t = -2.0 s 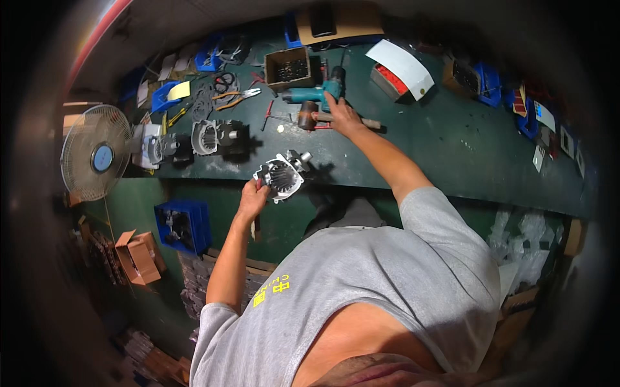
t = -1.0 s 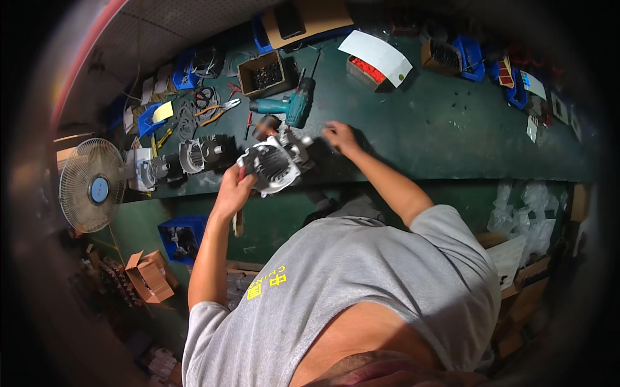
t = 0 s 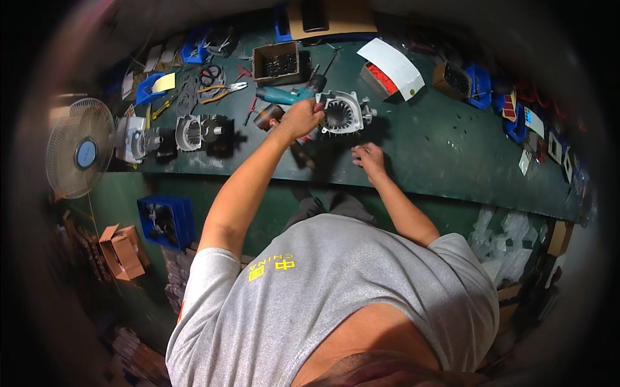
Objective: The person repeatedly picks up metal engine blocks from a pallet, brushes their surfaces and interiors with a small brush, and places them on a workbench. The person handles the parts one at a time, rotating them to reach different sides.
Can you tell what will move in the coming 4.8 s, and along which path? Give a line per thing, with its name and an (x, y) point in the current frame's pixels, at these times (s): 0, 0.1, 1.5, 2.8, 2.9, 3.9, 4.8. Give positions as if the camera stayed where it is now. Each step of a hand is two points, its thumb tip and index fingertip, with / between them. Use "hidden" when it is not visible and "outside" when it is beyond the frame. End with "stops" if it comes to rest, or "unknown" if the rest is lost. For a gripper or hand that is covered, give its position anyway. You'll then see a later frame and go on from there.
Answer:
finned metal engine block: (342, 114) (342, 112) (316, 118) stops
wooden-handled mallet: (275, 123) (275, 123) (297, 109) (212, 90) (211, 75) (239, 80) (239, 80)
teal cordless drill: (293, 95) (293, 95) (293, 95) (293, 95) (293, 95) (303, 102) (296, 89)
left hand: (321, 112)/(313, 112) (323, 111)/(316, 108) (232, 236)/(234, 240) (235, 235)/(237, 235) (234, 236)/(237, 236) (244, 250)/(247, 250) (242, 252)/(244, 252)
right hand: (357, 148)/(355, 146) (349, 152)/(348, 150) (316, 120)/(322, 113) (225, 124)/(239, 121) (221, 105)/(235, 97) (275, 108)/(273, 95) (280, 112)/(273, 98)

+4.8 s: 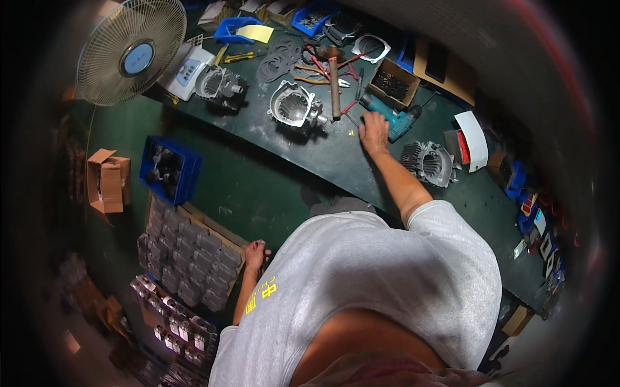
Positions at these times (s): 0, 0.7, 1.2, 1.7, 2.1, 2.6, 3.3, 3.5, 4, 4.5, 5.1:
finned metal engine block: hidden hidden hidden (191, 289) (191, 289) (191, 289) (191, 289) (191, 289) (193, 288) (189, 294) (178, 326)
left hand: (263, 241)/(263, 241) (274, 259)/(275, 258) (292, 292)/(294, 293) (318, 304)/(322, 303) (281, 324)/(283, 323) (276, 330)/(280, 329) (257, 360)/(260, 359) (264, 359)/(268, 358) (259, 363)/(263, 362) (253, 361)/(257, 362) (177, 347)/(179, 344)
right hand: (364, 127)/(365, 112) (359, 119)/(362, 111) (315, 204)/(315, 199) (267, 215)/(268, 211) (247, 237)/(248, 232) (215, 257)/(214, 253) (202, 298)/(203, 284) (196, 296)/(199, 284) (188, 285)/(192, 273) (188, 293)/(190, 280) (180, 327)/(171, 312)

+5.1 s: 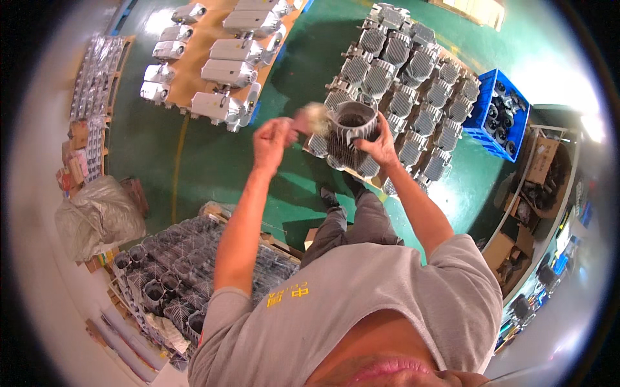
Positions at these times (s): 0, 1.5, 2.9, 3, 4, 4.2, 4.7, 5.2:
finned metal engine block: (352, 133) (346, 146) (450, 162) (448, 160) (419, 156) (415, 167) (418, 173) (437, 170)
small paintbrush with reddish handle: (305, 122) (311, 132) (382, 175) (413, 173) (378, 188) (363, 192) (334, 167) (323, 177)
left hand: (284, 123)/(289, 122) (291, 149)/(294, 134) (370, 178)/(372, 175) (394, 182)/(396, 176) (359, 139)/(374, 138) (353, 143)/(365, 144) (345, 129)/(333, 133) (331, 153)/(333, 159)
right hand: (356, 142)/(375, 111) (372, 148)/(376, 130) (466, 170)/(466, 157) (465, 169)/(466, 155) (480, 201)/(479, 137) (461, 201)/(459, 158) (436, 187)/(434, 179) (447, 187)/(445, 182)

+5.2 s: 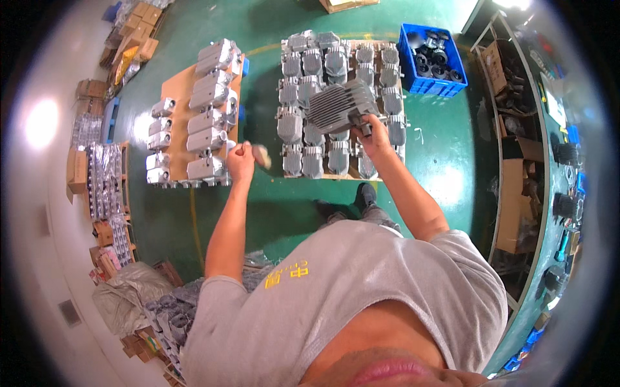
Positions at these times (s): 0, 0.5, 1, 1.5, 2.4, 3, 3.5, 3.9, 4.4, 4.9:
finned metal engine block: (342, 107) (349, 104) (348, 90) (421, 118) (508, 222) (514, 226) (515, 228) (516, 232) (513, 237) (503, 237)
small paintbrush with reddish handle: (258, 154) (304, 140) (350, 130) (395, 155) (521, 195) (532, 198) (534, 212) (543, 207) (523, 224) (505, 164)
left hand: (253, 134)/(259, 138) (259, 120)/(261, 121) (313, 102)/(327, 96) (389, 104)/(405, 112) (524, 172)/(519, 178) (530, 199)/(528, 199) (535, 199)/(534, 200) (546, 204)/(544, 205) (527, 205)/(524, 206) (505, 162)/(503, 163)
right hand: (365, 116)/(365, 116) (373, 115)/(372, 115) (353, 110)/(364, 97) (436, 147)/(445, 86) (503, 240)/(527, 228) (506, 238)/(530, 235) (505, 244)/(530, 238) (505, 249)/(530, 243) (505, 249)/(522, 253) (505, 251)/(503, 252)

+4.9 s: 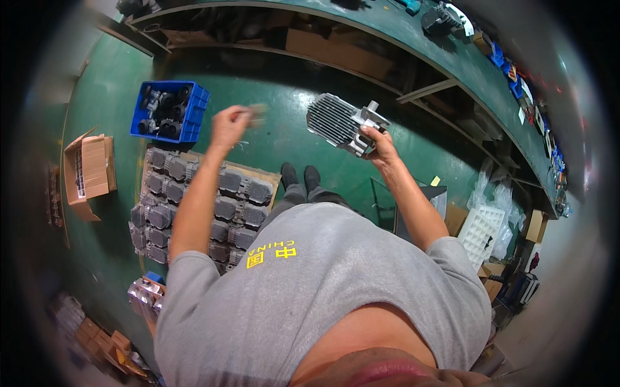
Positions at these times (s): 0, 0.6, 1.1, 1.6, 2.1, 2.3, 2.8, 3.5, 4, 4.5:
finned metal engine block: (346, 124) (356, 128) (448, 112) (505, 121) (509, 108) (509, 95) (506, 64) (513, 57) (511, 56) (506, 54)
small paintbrush with reddish handle: (252, 115) (293, 110) (314, 104) (473, 94) (479, 93) (468, 77) (469, 69) (470, 61) (471, 65) (436, 48)
left hand: (248, 116)/(251, 116) (271, 94)/(271, 99) (329, 89)/(326, 96) (470, 78)/(467, 85) (480, 93)/(477, 92) (471, 72)/(467, 74) (487, 74)/(483, 68) (481, 58)/(477, 51) (480, 56)/(472, 51) (437, 24)/(428, 25)
right hand: (363, 127)/(366, 123) (383, 145)/(388, 129) (418, 154)/(442, 125) (460, 147)/(481, 129) (479, 129)/(496, 129) (486, 116)/(497, 121) (489, 79)/(497, 90) (491, 75)/(489, 79) (488, 74)/(488, 80) (491, 72)/(491, 76)

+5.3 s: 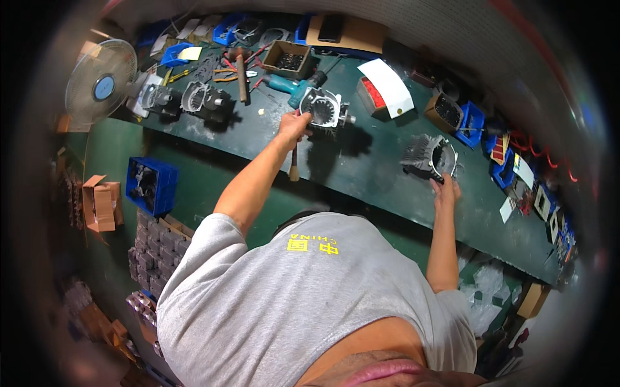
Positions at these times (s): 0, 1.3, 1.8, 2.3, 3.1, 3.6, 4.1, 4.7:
finned metal engine block: (324, 109) (334, 106) (355, 105) (355, 105) (324, 102) (279, 101) (271, 96) (292, 105)
finned metal engine block: (430, 158) (422, 141) (410, 141) (415, 143) stops
small paintbrush with reddish handle: (294, 163) (294, 162) (325, 186) (335, 181) (277, 166) (266, 175) (261, 159) (266, 161)
left hand: (311, 116)/(309, 119) (314, 108)/(308, 115) (371, 145)/(355, 130) (361, 130)/(346, 133) (285, 113)/(283, 125) (283, 118)/(293, 126) (276, 105)/(285, 118) (271, 109)/(280, 121)
right hand: (444, 173)/(444, 175) (429, 157)/(428, 161) (395, 167)/(405, 160) (440, 169)/(443, 169) (357, 116)/(373, 113) (325, 118)/(334, 113) (309, 113)/(319, 109) (361, 128)/(370, 133)

